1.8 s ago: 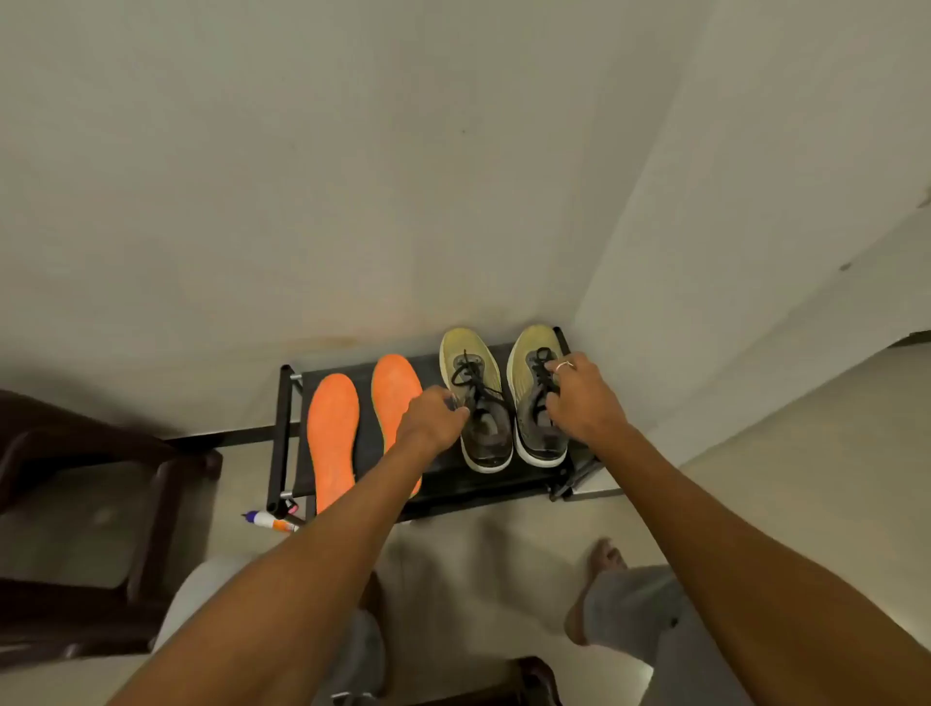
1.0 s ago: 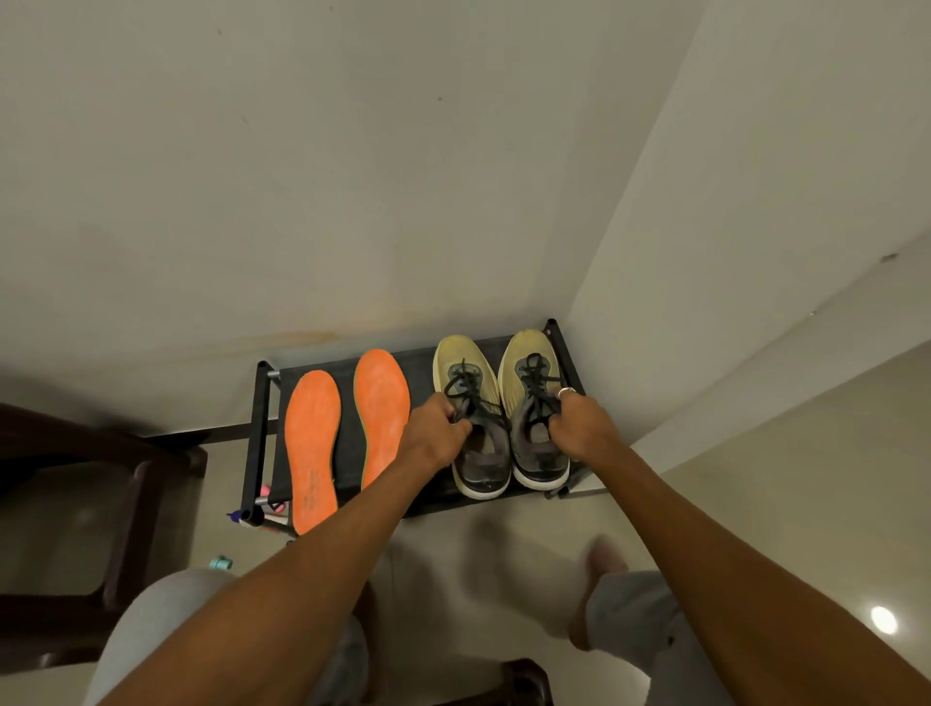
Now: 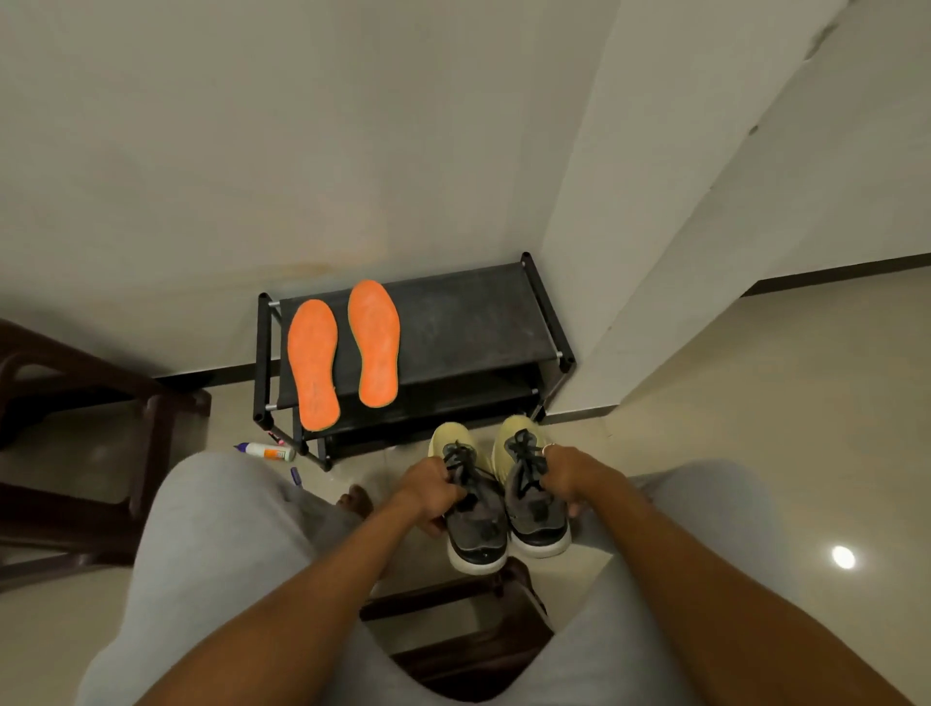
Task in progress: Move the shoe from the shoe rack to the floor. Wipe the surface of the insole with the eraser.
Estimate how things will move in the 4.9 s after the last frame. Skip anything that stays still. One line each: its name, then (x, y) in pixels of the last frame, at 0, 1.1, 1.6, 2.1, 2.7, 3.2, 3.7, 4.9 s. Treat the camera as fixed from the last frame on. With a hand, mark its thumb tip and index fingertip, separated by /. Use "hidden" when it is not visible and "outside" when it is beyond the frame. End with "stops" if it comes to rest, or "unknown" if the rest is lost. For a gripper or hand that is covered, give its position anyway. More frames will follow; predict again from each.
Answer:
olive and grey sneaker: (468, 496) (455, 482) (455, 471) (442, 484) stops
olive and grey sneaker: (531, 486) (498, 475) (494, 464) (477, 478) stops
left hand: (461, 490)/(449, 485) (445, 496)/(439, 490) (447, 473)/(448, 467) (442, 452)/(441, 453) (344, 374)/(348, 374) outside outside outside
right hand: (547, 478)/(547, 475) (509, 493)/(516, 482) (496, 466)/(502, 462) (476, 441)/(474, 444) (397, 378)/(400, 382) (54, 378)/(55, 375) outside outside

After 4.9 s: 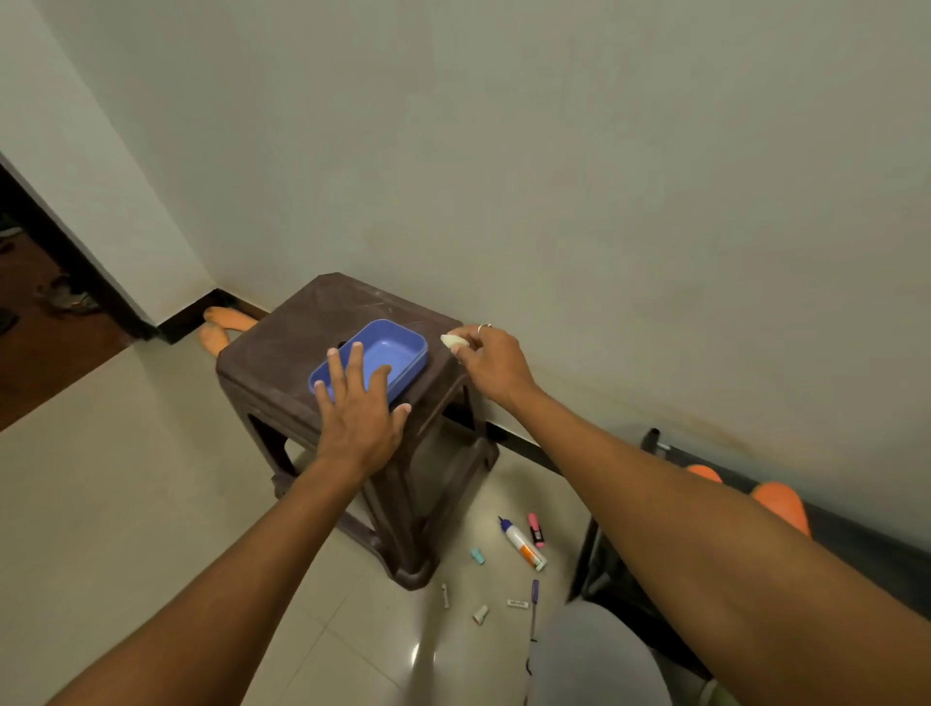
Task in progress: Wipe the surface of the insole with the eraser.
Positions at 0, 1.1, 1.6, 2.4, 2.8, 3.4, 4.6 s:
small white eraser: (454, 342) (683, 561) (675, 557) (669, 535) (671, 524) (666, 545) (680, 494)
left hand: (414, 404)/(392, 366) (674, 571)/(681, 521) (665, 586)/(671, 504) (665, 585)/(665, 500) stops
right hand: (455, 346)/(452, 343) (699, 557)/(689, 557) (699, 550)/(691, 543) (680, 533)/(674, 536) (682, 525)/(675, 528) (684, 534)/(678, 537) (692, 490)/(699, 499)

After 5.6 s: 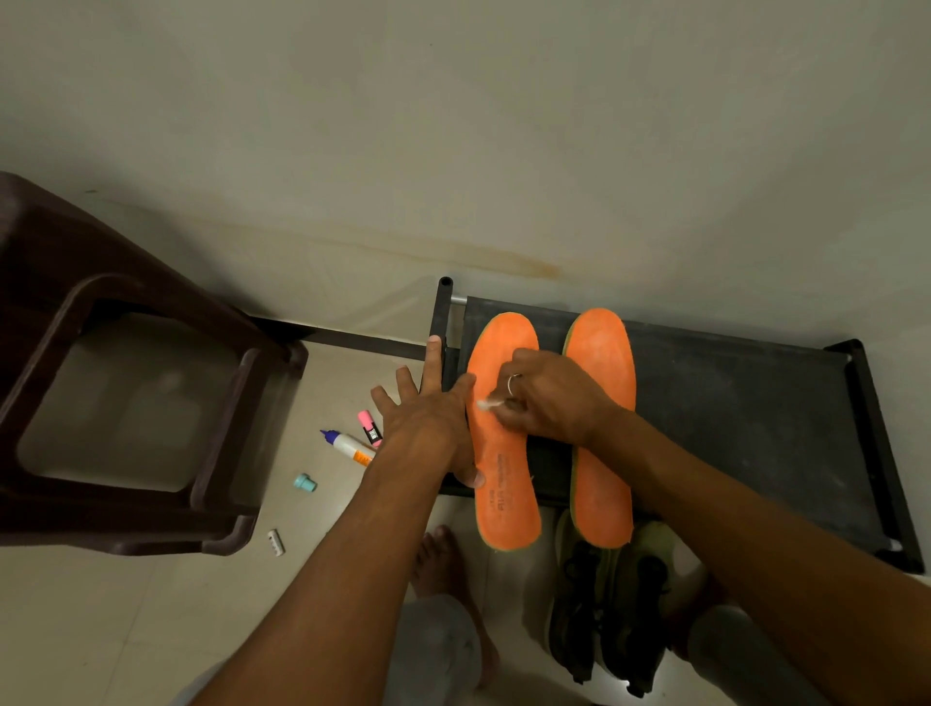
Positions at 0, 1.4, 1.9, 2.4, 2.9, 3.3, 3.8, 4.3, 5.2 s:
small white eraser: (489, 405) (478, 328) (481, 326) (486, 325) (495, 320) (492, 345) (508, 361) (518, 347) (503, 364)
right hand: (497, 395)/(515, 395) (483, 326)/(492, 326) (483, 323)/(494, 322) (493, 325)/(501, 324) (503, 319)/(514, 322) (500, 346)/(504, 346) (511, 356)/(525, 363) (521, 344)/(527, 350) (515, 351)/(512, 351)

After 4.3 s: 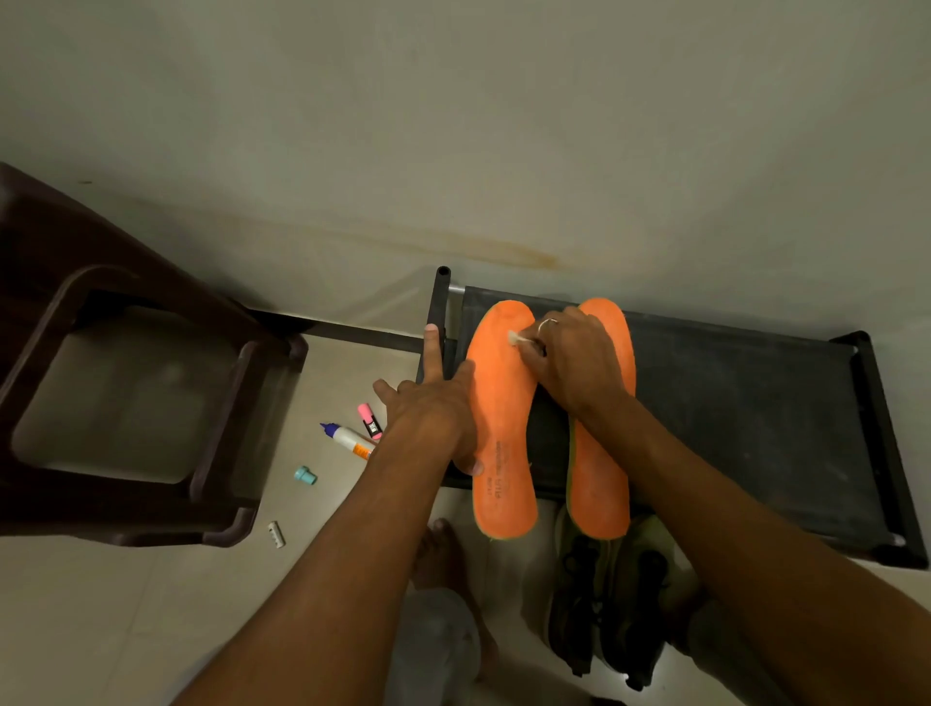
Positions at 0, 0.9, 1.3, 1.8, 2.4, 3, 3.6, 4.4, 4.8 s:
small white eraser: (516, 338) (501, 355) (512, 342) (506, 333) (510, 311) (483, 330) (476, 331) (519, 350) (497, 381)
right hand: (519, 335)/(525, 341) (512, 342)/(511, 341) (524, 334)/(532, 346) (509, 336)/(521, 358) (513, 318)/(522, 336) (500, 327)/(510, 343) (490, 327)/(502, 344) (520, 352)/(526, 369) (504, 373)/(513, 388)

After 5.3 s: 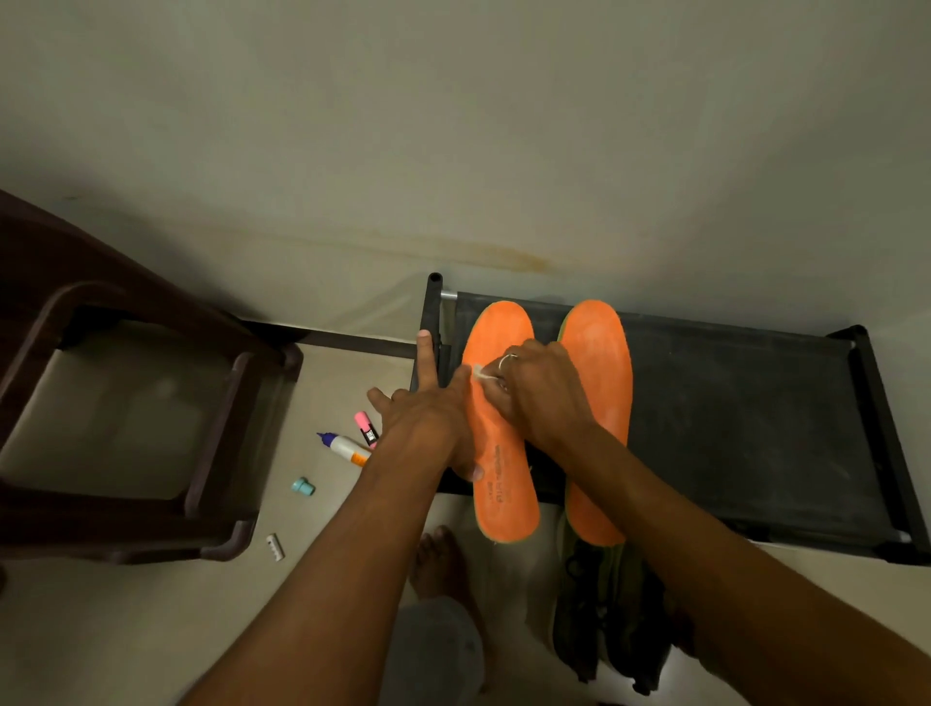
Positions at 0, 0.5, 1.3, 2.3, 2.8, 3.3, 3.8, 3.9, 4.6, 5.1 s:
small white eraser: (482, 374) (482, 354) (517, 337) (511, 377) (489, 371) (490, 368) (501, 332) (484, 354) (490, 319) (484, 324)
right hand: (499, 362)/(509, 380) (493, 355)/(506, 375) (519, 343)/(533, 370) (510, 374)/(524, 388) (501, 356)/(515, 369) (498, 362)/(505, 371) (497, 344)/(506, 356) (494, 348)/(507, 358) (488, 328)/(498, 334) (487, 326)/(499, 332)

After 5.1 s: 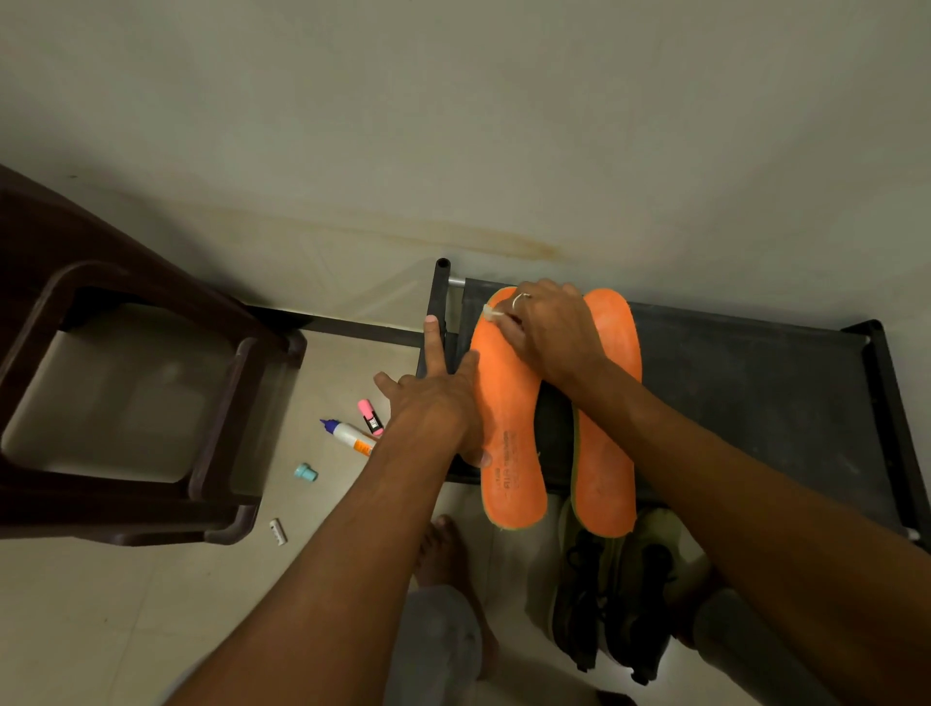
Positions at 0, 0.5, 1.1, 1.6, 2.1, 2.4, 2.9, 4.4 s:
small white eraser: (490, 311) (486, 359) (491, 333) (489, 355) (488, 384) (485, 401) (501, 376) (522, 326)
right hand: (493, 313)/(505, 320) (496, 348)/(505, 362) (488, 338)/(501, 351) (488, 352)/(492, 359) (495, 370)/(502, 384) (483, 397)/(493, 412) (491, 386)/(505, 405) (523, 327)/(535, 351)

